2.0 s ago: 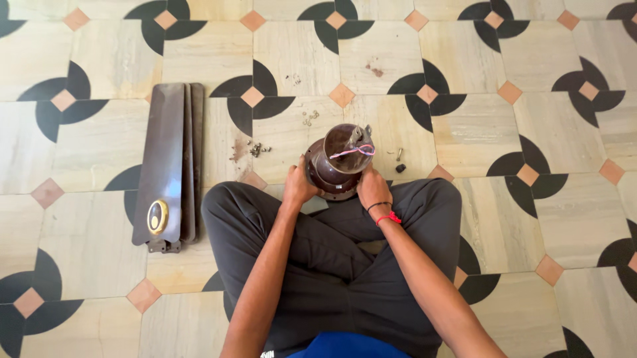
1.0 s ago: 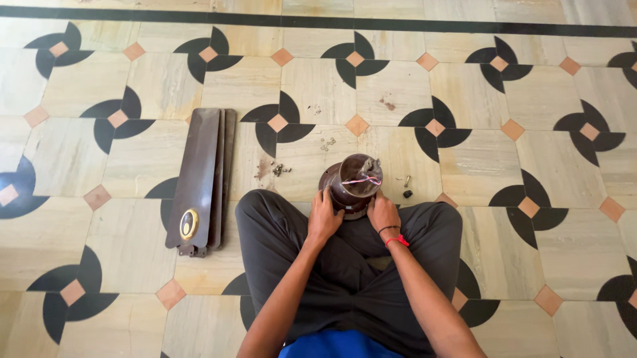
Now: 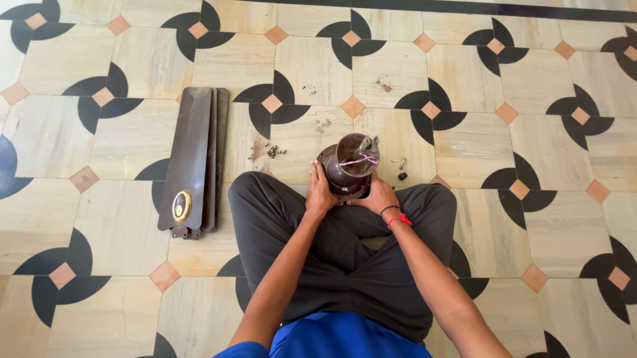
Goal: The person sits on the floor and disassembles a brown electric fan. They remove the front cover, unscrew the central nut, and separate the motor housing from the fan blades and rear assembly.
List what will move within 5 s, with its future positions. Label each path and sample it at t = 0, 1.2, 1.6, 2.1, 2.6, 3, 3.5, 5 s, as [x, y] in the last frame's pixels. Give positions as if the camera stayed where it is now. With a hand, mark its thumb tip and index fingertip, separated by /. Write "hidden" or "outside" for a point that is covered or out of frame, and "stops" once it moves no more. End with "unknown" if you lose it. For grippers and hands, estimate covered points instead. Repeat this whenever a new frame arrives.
bunch of small dark screws: [275, 151] [275, 151] [275, 151] [279, 151] [288, 151] [292, 153] hidden hidden
left hand: [342, 203]/[315, 160] [278, 158]/[279, 147] [269, 153]/[266, 136] [270, 151]/[272, 140] [277, 153]/[282, 146] [286, 158]/[288, 147] [298, 157]/[292, 141] [291, 161]/[299, 151]
right hand: [348, 202]/[370, 174] [347, 191]/[371, 158] [345, 192]/[369, 160] [347, 192]/[371, 160] [348, 192]/[372, 160] [347, 192]/[372, 160] [346, 192]/[371, 161] [347, 195]/[371, 165]

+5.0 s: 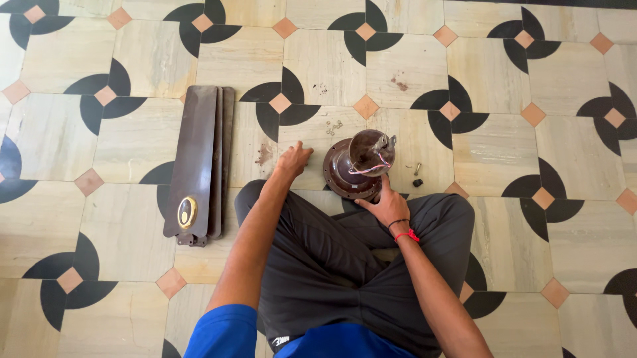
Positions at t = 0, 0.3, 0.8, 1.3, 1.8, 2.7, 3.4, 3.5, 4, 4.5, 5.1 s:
bunch of small dark screws: hidden hidden [297, 155] [292, 155] [298, 159] [304, 164] [303, 165] [302, 166] hidden hidden [299, 135]
left hand: [301, 162]/[308, 152] [297, 158]/[302, 155] [298, 143]/[301, 144] [295, 134]/[291, 144] [291, 153]/[288, 152] [301, 147]/[297, 149] [307, 145]/[294, 145] [308, 148]/[296, 147] [304, 153]/[301, 150] [306, 150]/[303, 151] [307, 134]/[301, 141]

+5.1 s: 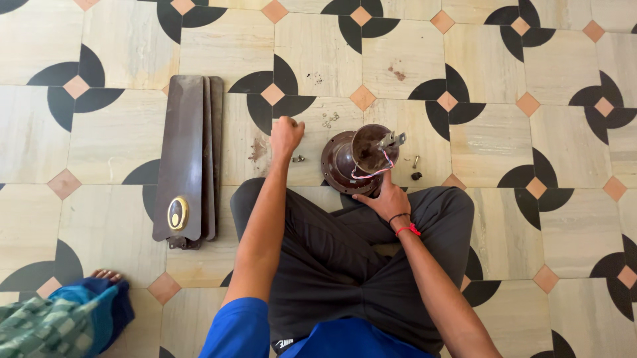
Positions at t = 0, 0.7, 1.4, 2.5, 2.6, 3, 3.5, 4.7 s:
left hand: [302, 122]/[295, 129] [294, 113]/[297, 123] [293, 126]/[295, 129] [297, 153]/[290, 150] [300, 153]/[290, 151] [298, 153]/[292, 152] [298, 161]/[296, 161] [295, 119]/[304, 127]

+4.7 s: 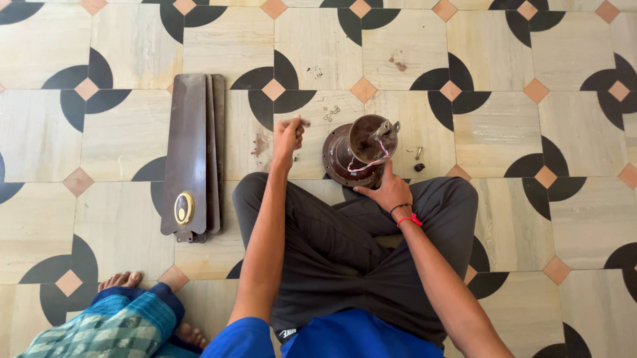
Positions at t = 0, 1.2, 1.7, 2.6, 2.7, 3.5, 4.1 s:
left hand: [296, 115]/[306, 123] [298, 158]/[297, 157] [314, 149]/[306, 153] [321, 149]/[315, 155] [321, 149]/[315, 154] [324, 163]/[317, 167] [338, 177]/[340, 184]
right hand: [355, 189]/[389, 154] [355, 189]/[390, 156] [355, 190]/[379, 160] [361, 179]/[377, 153] [361, 178]/[377, 153] [374, 175]/[388, 158] [340, 202]/[347, 187]

